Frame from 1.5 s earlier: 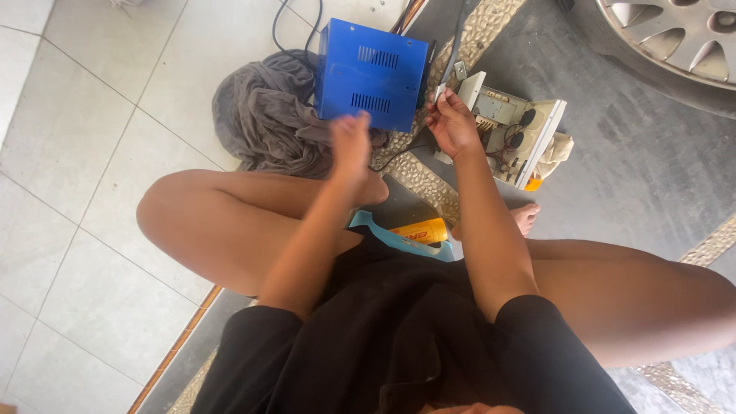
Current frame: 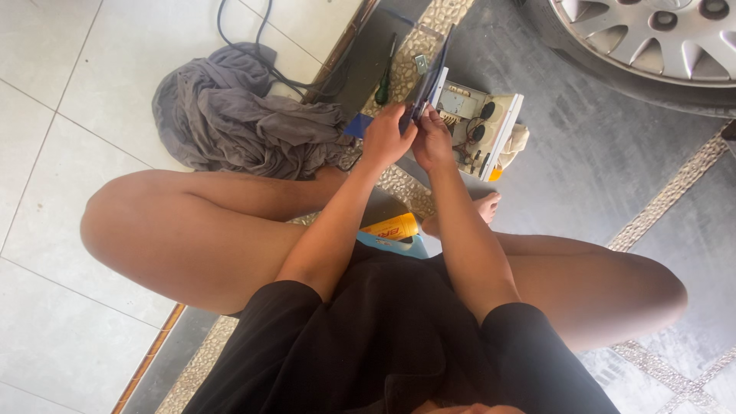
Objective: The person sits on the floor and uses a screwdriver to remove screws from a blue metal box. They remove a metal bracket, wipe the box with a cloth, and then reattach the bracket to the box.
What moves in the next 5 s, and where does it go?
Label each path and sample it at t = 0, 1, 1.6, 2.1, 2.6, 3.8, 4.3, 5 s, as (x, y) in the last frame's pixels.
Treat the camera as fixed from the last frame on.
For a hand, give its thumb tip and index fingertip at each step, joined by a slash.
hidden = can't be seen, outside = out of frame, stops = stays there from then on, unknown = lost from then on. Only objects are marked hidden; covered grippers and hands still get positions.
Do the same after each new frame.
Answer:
blue metal box cover: (421, 86) (382, 78) (382, 79) (383, 76) (390, 73) (381, 77) (373, 80) (386, 77)
black strap handle with metal bracket: (438, 80) (433, 77) (402, 79) (406, 81) (422, 75) (401, 80) (395, 77) (398, 74)
left hand: (412, 123)/(405, 110) (393, 130)/(392, 136) (395, 127)/(394, 133) (395, 127)/(395, 137) (407, 119)/(405, 115) (403, 130)/(399, 114) (389, 125)/(404, 119) (403, 118)/(407, 109)
right hand: (423, 113)/(417, 102) (424, 119)/(421, 107) (414, 120)/(411, 113) (415, 121)/(416, 118) (423, 117)/(422, 112) (414, 116)/(413, 108) (412, 116)/(410, 112) (416, 118)/(415, 108)

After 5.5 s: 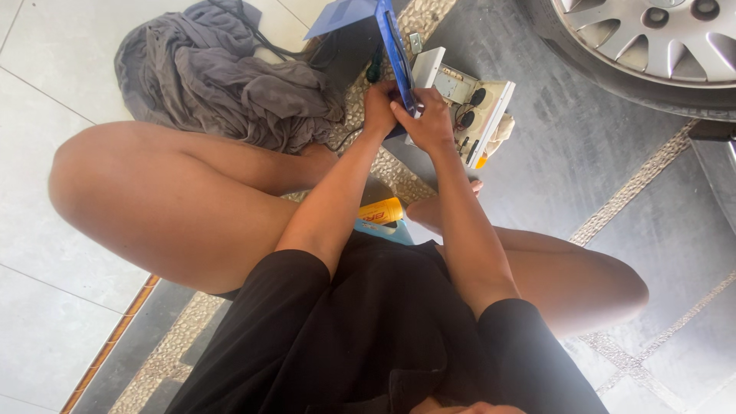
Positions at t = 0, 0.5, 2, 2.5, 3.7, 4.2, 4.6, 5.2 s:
blue metal box cover: (391, 58) (400, 67) (401, 72) (402, 78) (408, 77) (404, 77) stops
left hand: (402, 96)/(406, 91) (399, 108)/(401, 95) (381, 101)/(381, 99) outside (383, 107)/(382, 103) (383, 116)/(383, 114) stops
right hand: (398, 109)/(412, 97) (416, 103)/(418, 108) (406, 103)/(409, 96) (408, 105)/(412, 98) (412, 105)/(415, 98) (407, 106)/(412, 98) stops

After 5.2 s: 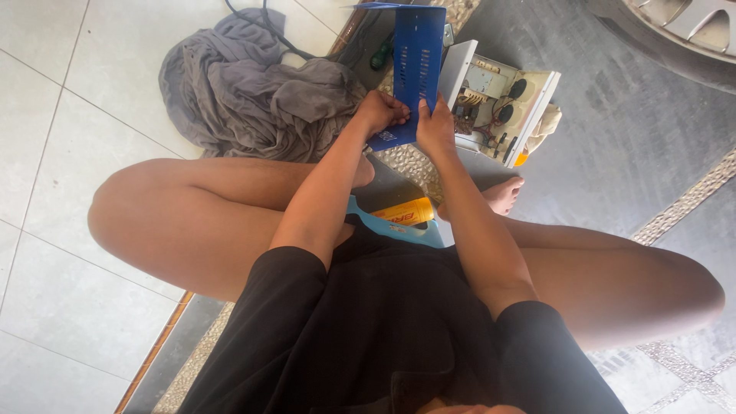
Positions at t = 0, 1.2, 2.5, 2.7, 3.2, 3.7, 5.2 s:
blue metal box cover: (416, 71) (386, 76) (384, 76) (385, 77) (385, 78) (403, 78) (409, 78)
left hand: (407, 112)/(406, 112) (395, 113)/(394, 106) (393, 109)/(394, 109) (392, 112)/(393, 111) (378, 108)/(379, 108) (372, 89)/(376, 81) (394, 119)/(394, 112)
right hand: (424, 100)/(428, 90) (405, 123)/(409, 100) (403, 122)/(406, 106) (403, 123)/(406, 106) (404, 123)/(408, 108) (412, 126)/(415, 113) (412, 123)/(419, 110)

